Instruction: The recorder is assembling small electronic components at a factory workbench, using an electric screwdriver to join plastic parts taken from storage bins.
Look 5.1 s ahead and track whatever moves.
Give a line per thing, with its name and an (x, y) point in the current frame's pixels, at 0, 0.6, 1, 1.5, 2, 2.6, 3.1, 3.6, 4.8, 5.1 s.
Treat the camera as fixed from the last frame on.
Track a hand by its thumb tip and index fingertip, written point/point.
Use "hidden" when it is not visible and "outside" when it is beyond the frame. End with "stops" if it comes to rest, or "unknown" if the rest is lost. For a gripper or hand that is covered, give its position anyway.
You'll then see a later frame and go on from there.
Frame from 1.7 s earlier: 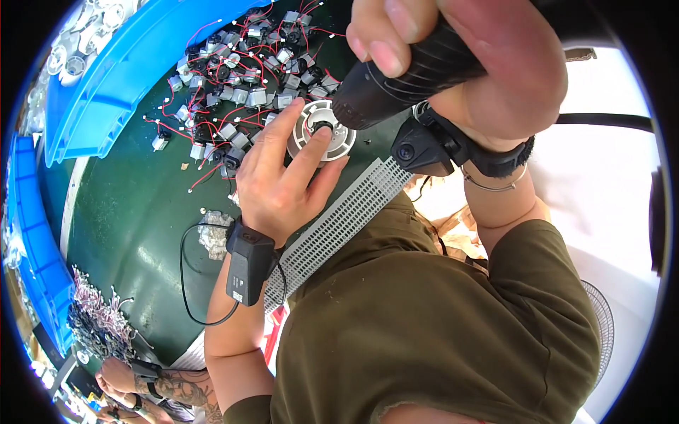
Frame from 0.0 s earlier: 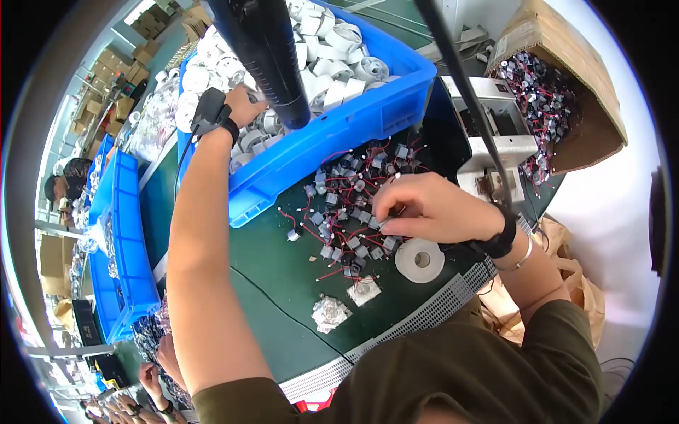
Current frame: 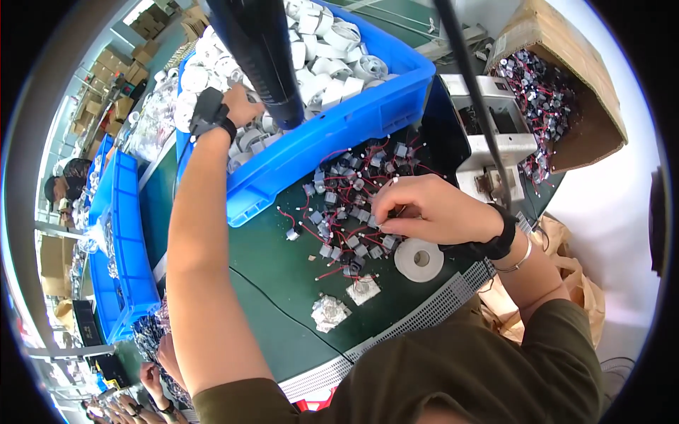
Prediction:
black electric screwdriver: (260, 53) (260, 53) (260, 53) (260, 53) (260, 53) hidden hidden hidden (549, 174) (482, 175)
round white plastic housing: hidden (416, 241) (424, 247) (424, 247) (424, 247) (424, 247) (424, 247) (424, 247) (428, 249) (429, 251)
small grey motor with red wire: (375, 222) (437, 213) (437, 239) (437, 277) (424, 248) stops
left hand: (263, 106)/(244, 91) (415, 257)/(429, 222) (426, 272)/(414, 222) (423, 279)/(414, 251) (364, 248)/(386, 227) (351, 259)/(357, 252) (343, 270)/(340, 250) (364, 265)/(350, 234) (413, 267)/(419, 249) (417, 267)/(420, 249)
right hand: (389, 231)/(384, 218) (447, 228)/(442, 208) (446, 246)/(437, 228) (440, 295)/(427, 261) (425, 257)/(429, 241) (448, 240)/(443, 225) unknown

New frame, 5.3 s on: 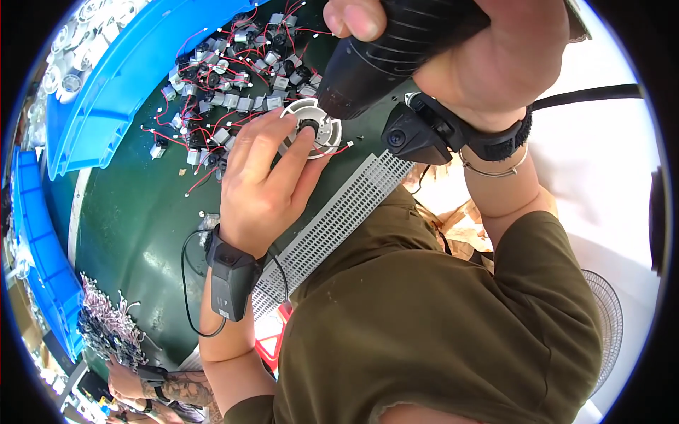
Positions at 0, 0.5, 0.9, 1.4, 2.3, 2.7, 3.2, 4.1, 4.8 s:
black electric screwdriver: (401, 45) (400, 55) (381, 49) outside outside hidden hidden hidden hidden
round white plastic housing: (311, 128) (312, 129) (313, 127) (109, 191) hidden hidden (93, 242) stops
round white plastic housing: hidden hidden hidden hidden hidden hidden hidden (91, 40) (309, 132)
small grey motor with red wire: (309, 127) (310, 129) (314, 126) (112, 190) hidden hidden (103, 234) stops
small grey motor with red wire: hidden hidden hidden hidden hidden (173, 88) (207, 68) (278, 38) (334, 95)
small grey motor with red wire: hidden hidden hidden hidden hidden (186, 109) (332, 194) stops
left hand: (313, 158)/(308, 133) (316, 156)/(310, 133) (320, 155)/(307, 118) (134, 183)/(103, 174) (156, 71)/(159, 80) (106, 55)/(129, 46) (196, 110)/(194, 87) (91, 59)/(78, 41) (329, 162)/(300, 90)

